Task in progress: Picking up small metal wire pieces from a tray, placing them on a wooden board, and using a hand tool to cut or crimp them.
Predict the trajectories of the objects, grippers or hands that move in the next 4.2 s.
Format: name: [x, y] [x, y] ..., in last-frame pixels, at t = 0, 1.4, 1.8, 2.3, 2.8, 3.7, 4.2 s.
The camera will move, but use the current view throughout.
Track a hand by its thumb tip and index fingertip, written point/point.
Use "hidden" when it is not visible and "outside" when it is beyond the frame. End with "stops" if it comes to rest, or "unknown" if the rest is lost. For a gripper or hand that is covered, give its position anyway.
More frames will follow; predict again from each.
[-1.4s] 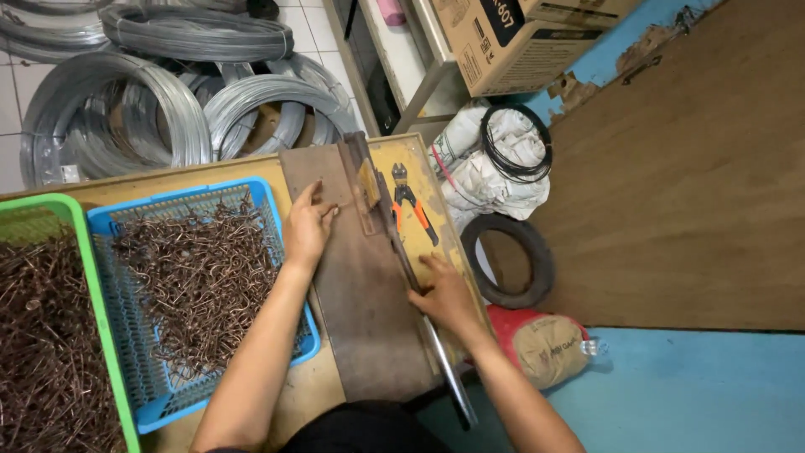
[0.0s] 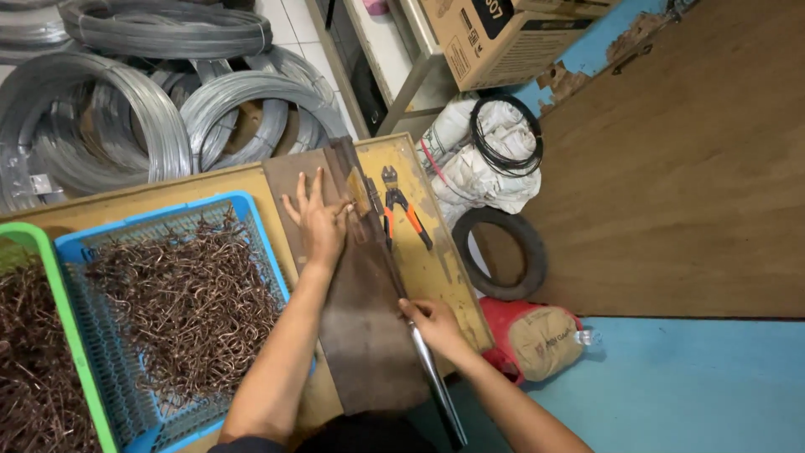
long metal lever handle of the bench tool: [407, 315] [406, 299] [404, 299] [405, 301] [413, 309] [418, 305] [403, 308]
small copper wire pieces: [351, 209] [354, 207] [354, 204] [361, 211] [356, 207] [349, 247] [337, 299]
left hand: [352, 210]/[350, 206] [354, 201]/[354, 199] [354, 201]/[350, 188] [357, 202]/[350, 201] [355, 207]/[354, 203] [342, 254]/[339, 250] [328, 303]/[321, 297]
right hand: [398, 301]/[397, 312] [401, 286]/[401, 320] [396, 282]/[395, 325] [398, 283]/[397, 324] [397, 306]/[410, 301] [404, 299]/[421, 297] [392, 304]/[407, 297]

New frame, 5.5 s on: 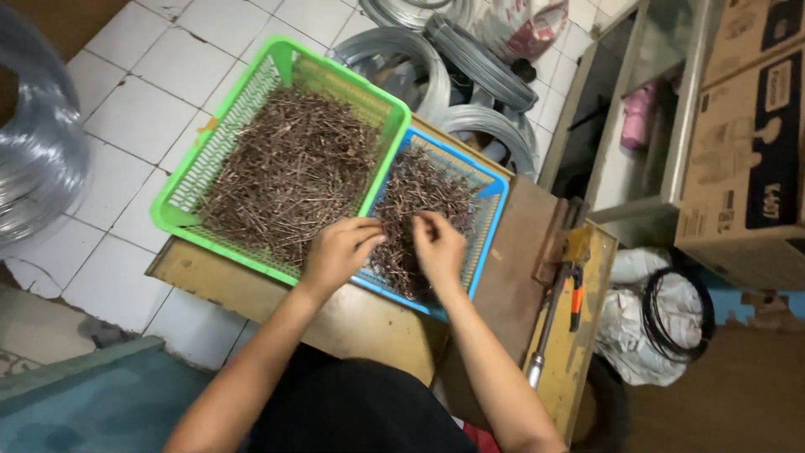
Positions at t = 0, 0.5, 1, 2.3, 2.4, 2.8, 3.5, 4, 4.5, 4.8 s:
long metal lever handle of the bench tool: [541, 346] [541, 346] [541, 346] [552, 354] [566, 357] [612, 357] [604, 361] [590, 356] [558, 356] [565, 355]
small copper wire pieces: hidden hidden [349, 195] [545, 250] [548, 251] [544, 248] [548, 252] [559, 258] [556, 253] [553, 255]
left hand: [383, 239]/[384, 234] [300, 232]/[288, 218] [322, 221]/[311, 202] [532, 248]/[531, 249] [533, 249]/[533, 250] [530, 245]/[530, 243] [548, 246]/[544, 251] [556, 252]/[557, 249] [559, 252]/[555, 249] [555, 253]/[550, 252]
right hand: [416, 220]/[417, 215] [320, 219]/[320, 215] [358, 189]/[360, 190] [532, 345]/[539, 357] [543, 348]/[550, 359] [583, 340]/[587, 356] [576, 342]/[579, 358] [565, 342]/[569, 359] [542, 340]/[538, 348] [550, 340]/[539, 346]

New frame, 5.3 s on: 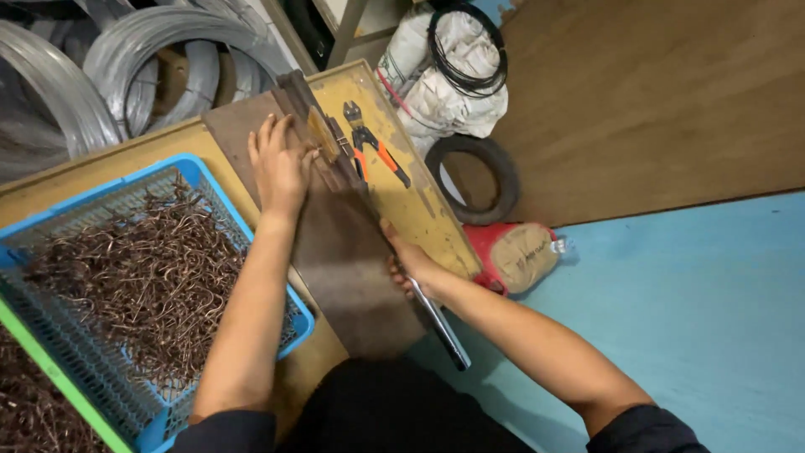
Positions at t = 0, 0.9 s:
right hand: [384, 219]/[388, 267] [372, 231]/[381, 268]

